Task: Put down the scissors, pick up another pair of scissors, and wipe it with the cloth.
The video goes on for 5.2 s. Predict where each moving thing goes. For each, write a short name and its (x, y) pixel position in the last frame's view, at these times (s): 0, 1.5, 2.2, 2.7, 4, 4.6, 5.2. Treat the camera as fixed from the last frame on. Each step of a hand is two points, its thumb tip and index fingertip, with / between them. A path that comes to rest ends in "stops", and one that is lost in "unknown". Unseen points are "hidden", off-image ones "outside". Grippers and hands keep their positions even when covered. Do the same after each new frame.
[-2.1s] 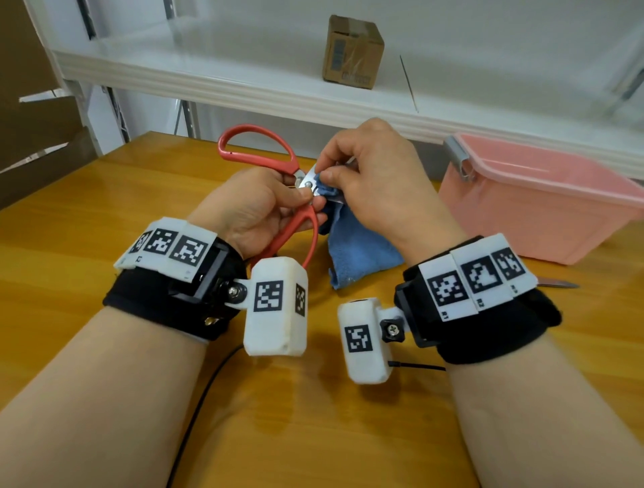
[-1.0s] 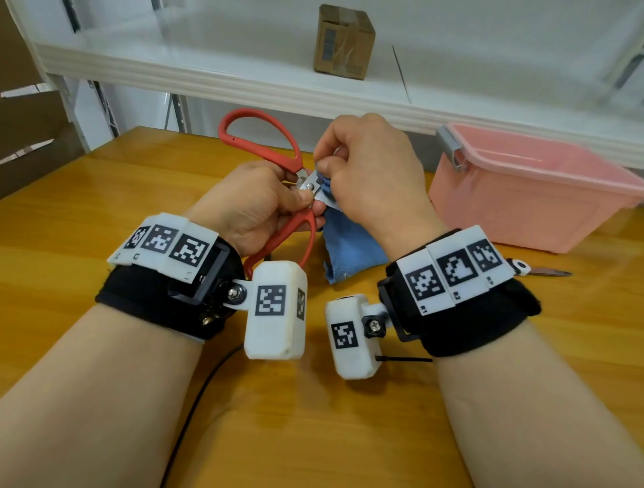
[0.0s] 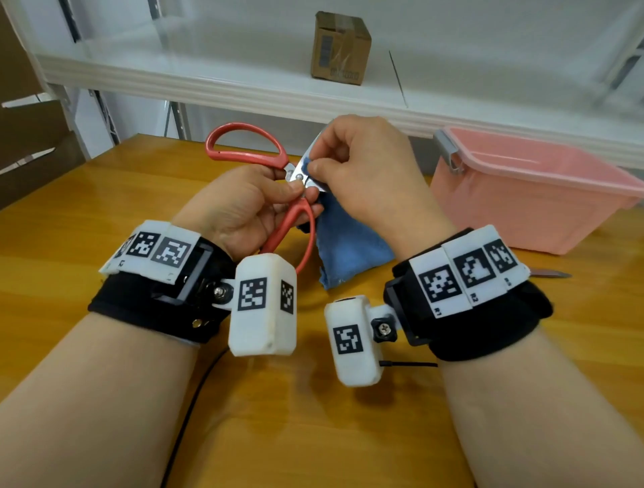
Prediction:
red-handled scissors: (297, 176) (308, 189) (299, 182) (299, 182) (310, 185) (317, 188) (319, 190)
blue cloth: (348, 237) (356, 245) (363, 224) (358, 228) (350, 233) stops
left hand: (303, 187)/(319, 176) (312, 207)/(325, 190) (306, 197)/(320, 187) (302, 196)/(321, 187) (315, 200)/(331, 186) (318, 205)/(334, 187) (320, 207)/(335, 190)
right hand: (312, 159)/(311, 158) (319, 172)/(318, 171) (352, 144)/(349, 146) (337, 155)/(333, 154) (323, 160)/(354, 154) (334, 151)/(357, 146) (337, 140)/(361, 132)

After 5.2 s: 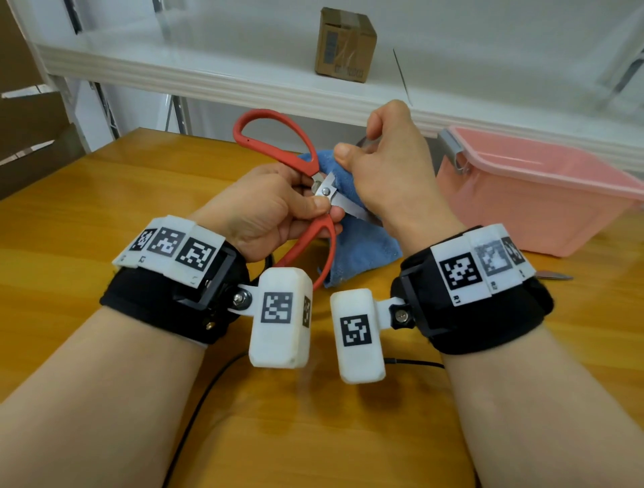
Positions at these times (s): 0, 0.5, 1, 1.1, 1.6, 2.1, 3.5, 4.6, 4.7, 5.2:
red-handled scissors: (323, 187) (325, 188) (313, 182) (309, 179) (305, 179) (309, 180) (315, 197) stops
blue cloth: (357, 229) (357, 226) (361, 217) (362, 213) (352, 209) (350, 221) (357, 192) (351, 195) (352, 196) (371, 191)
left hand: (324, 205)/(339, 188) (325, 204)/(336, 189) (319, 198)/(332, 185) (315, 195)/(327, 183) (313, 192)/(324, 182) (319, 195)/(335, 185) (318, 215)/(333, 203) (320, 211)/(337, 203) (323, 214)/(340, 206) (321, 217)/(334, 206)
right hand: (343, 137)/(368, 129) (350, 133)/(379, 119) (342, 129)/(377, 111) (354, 127)/(390, 112) (345, 130)/(349, 128) (315, 166)/(338, 153) (382, 146)/(393, 134) (337, 151)/(352, 140) (344, 153)/(359, 142) (396, 138)/(413, 126)

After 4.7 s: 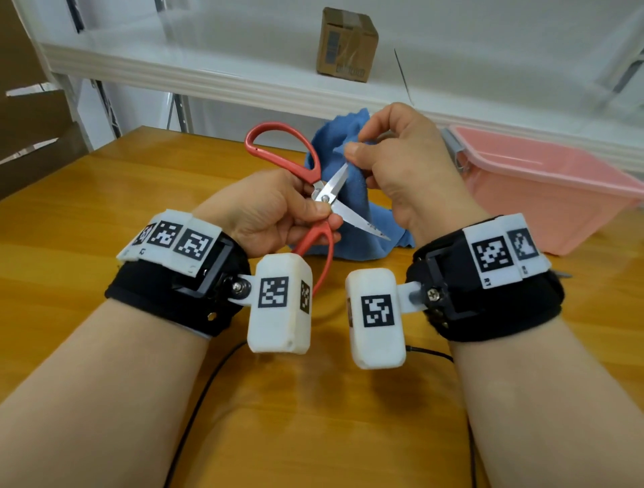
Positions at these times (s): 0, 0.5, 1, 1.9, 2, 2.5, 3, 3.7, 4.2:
red-handled scissors: (322, 194) (318, 193) (307, 185) (319, 195) (321, 197) (302, 180) (282, 170) (294, 159) (330, 165)
blue cloth: (354, 193) (373, 189) (356, 215) (361, 227) (368, 217) (375, 192) (393, 220) (345, 226) (370, 225)
left hand: (326, 210)/(342, 202) (324, 214)/(337, 203) (312, 200)/(318, 194) (321, 213)/(328, 194) (323, 215)/(330, 198) (311, 194)/(314, 181) (293, 177)/(287, 170) (301, 163)/(307, 163) (299, 181)/(305, 193)
right hand: (346, 151)/(361, 140) (397, 137)/(414, 124) (340, 153)/(346, 134) (345, 157)/(340, 159) (361, 152)/(355, 153) (412, 120)/(408, 117) (390, 154)/(382, 157) (323, 151)/(322, 149) (362, 148)/(355, 143)

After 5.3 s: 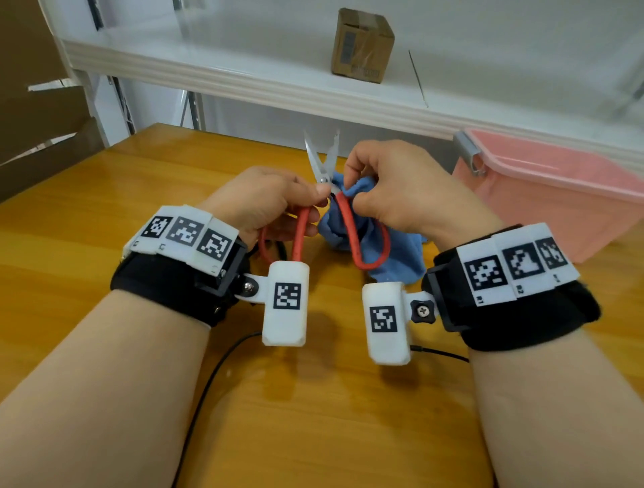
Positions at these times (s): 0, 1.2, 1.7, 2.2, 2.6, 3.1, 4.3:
red-handled scissors: (324, 183) (327, 145) (300, 155) (317, 162) (323, 165) (320, 163) (315, 156)
blue cloth: (374, 233) (373, 228) (368, 212) (359, 232) (359, 234) (362, 229) (367, 230)
left hand: (330, 191)/(323, 202) (321, 155)/(326, 153) (309, 154)/(306, 158) (325, 162)/(332, 163) (330, 169)/(337, 166) (331, 168)/(337, 168) (322, 158)/(328, 160)
right hand: (355, 201)/(348, 188) (353, 171)/(349, 157) (340, 135)/(349, 128) (330, 152)/(322, 152) (336, 152)/(335, 149) (347, 142)/(343, 142) (346, 150)/(332, 133)

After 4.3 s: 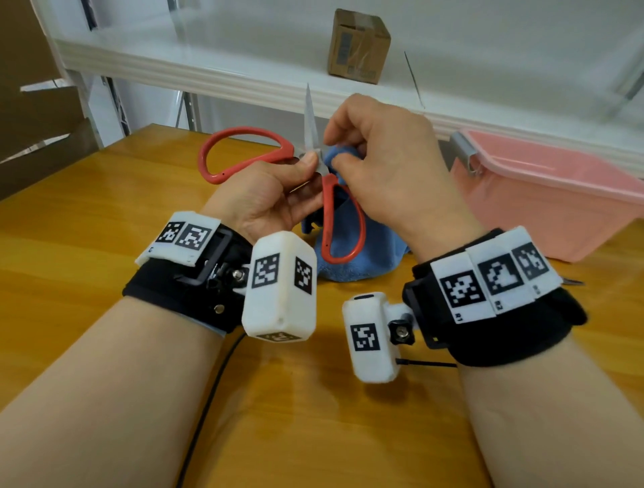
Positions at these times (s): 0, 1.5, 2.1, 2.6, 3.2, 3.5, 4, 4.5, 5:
red-handled scissors: (312, 157) (324, 172) (302, 153) (306, 157) (319, 170) (318, 166) (317, 165) (301, 157) (296, 158)
blue cloth: (364, 231) (363, 248) (368, 217) (362, 227) (362, 245) (364, 243) (361, 244) (372, 214) (366, 227)
left hand: (319, 159)/(324, 161) (329, 178)/(339, 176) (307, 152)/(310, 153) (312, 157)/(317, 159) (325, 175)/(335, 174) (326, 172)/(334, 171) (325, 172)/(333, 171) (309, 161)/(310, 162) (304, 157)/(304, 161)
right hand: (343, 151)/(329, 134) (351, 173)/(346, 153) (360, 132)/(360, 117) (338, 144)/(322, 129) (344, 171)/(342, 152) (351, 164)/(348, 148) (343, 166)/(344, 150) (385, 132)/(377, 116) (349, 145)/(340, 137)

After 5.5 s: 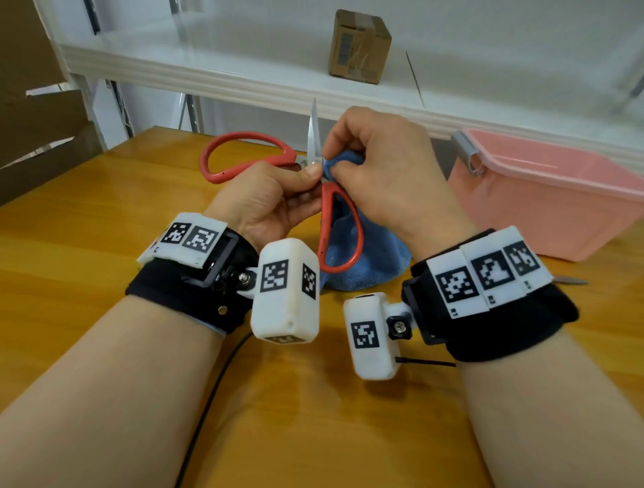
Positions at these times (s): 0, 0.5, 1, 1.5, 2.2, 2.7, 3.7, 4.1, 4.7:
red-handled scissors: (314, 166) (314, 166) (319, 169) (323, 171) (297, 160) (313, 161) (311, 163) (311, 165) (299, 160)
blue cloth: (364, 237) (366, 241) (367, 241) (369, 240) (369, 219) (360, 232) (361, 225) (368, 219) (366, 210)
left hand: (322, 175)/(330, 174) (324, 174)/(331, 171) (328, 176)/(337, 173) (330, 180)/(339, 177) (309, 167)/(305, 160) (328, 164)/(335, 161) (325, 171)/(331, 169) (325, 171)/(324, 170) (311, 157)/(294, 151)
right hand: (338, 164)/(326, 151) (340, 163)/(330, 153) (342, 159)/(339, 150) (345, 161)/(336, 149) (364, 135)/(375, 127) (324, 151)/(355, 142) (354, 142)/(383, 120) (373, 136)/(398, 120) (386, 142)/(394, 119)

